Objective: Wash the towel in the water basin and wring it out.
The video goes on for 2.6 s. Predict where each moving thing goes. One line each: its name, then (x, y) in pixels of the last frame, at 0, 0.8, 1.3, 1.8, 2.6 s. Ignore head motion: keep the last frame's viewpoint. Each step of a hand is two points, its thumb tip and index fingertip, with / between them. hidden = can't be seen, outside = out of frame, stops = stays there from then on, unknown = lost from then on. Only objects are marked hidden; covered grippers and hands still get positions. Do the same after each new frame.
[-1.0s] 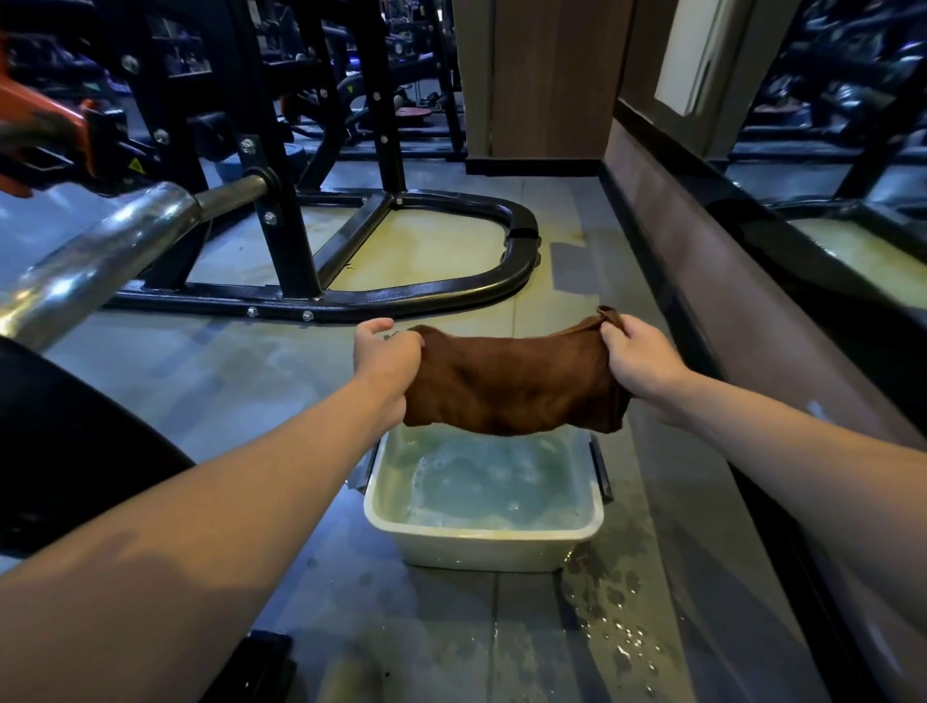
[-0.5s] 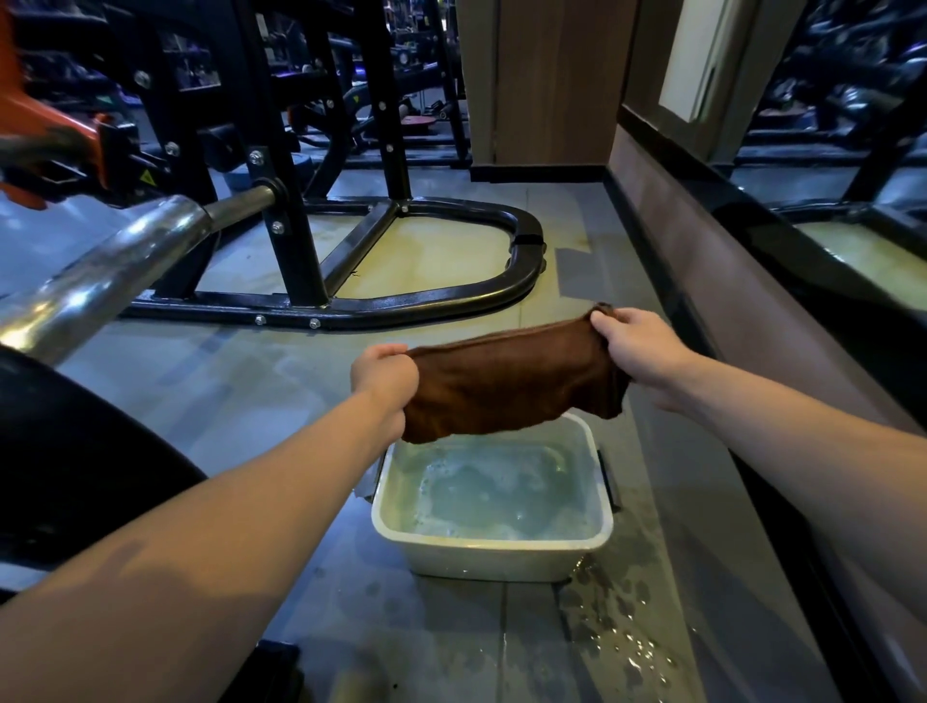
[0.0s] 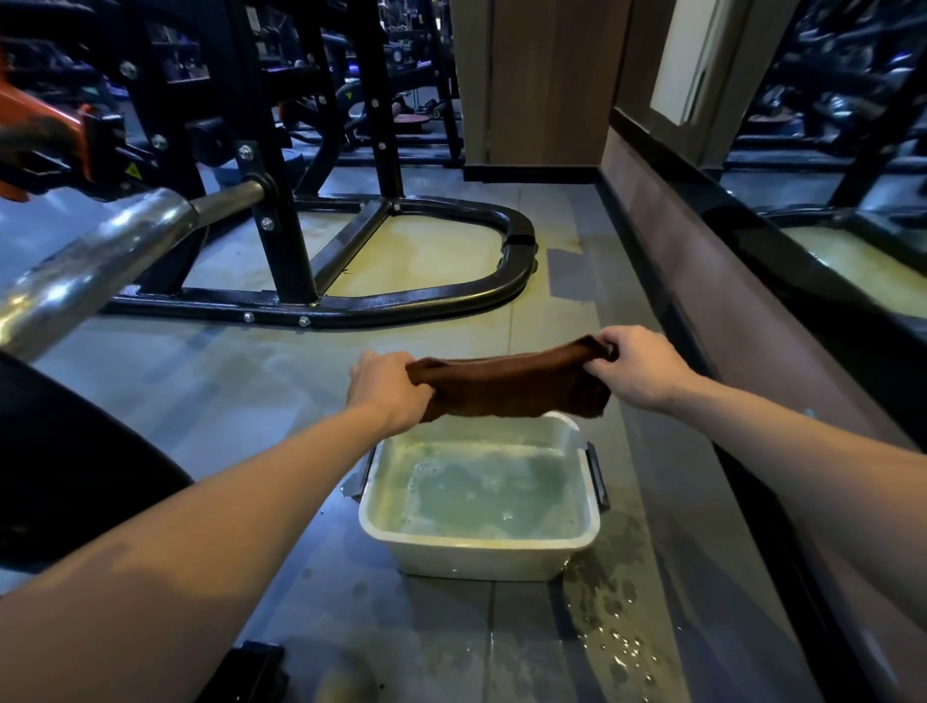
brown towel: (510, 384) (514, 402) (498, 407) (501, 527) (500, 563)
left hand: (429, 385)/(427, 384) (450, 385)/(456, 402) (480, 386)/(493, 381) (468, 548)/(465, 551) (478, 567)/(452, 510)
right hand: (586, 359)/(584, 353) (571, 312)/(572, 339) (548, 356)/(531, 368) (487, 476)/(496, 497) (475, 497)/(471, 490)

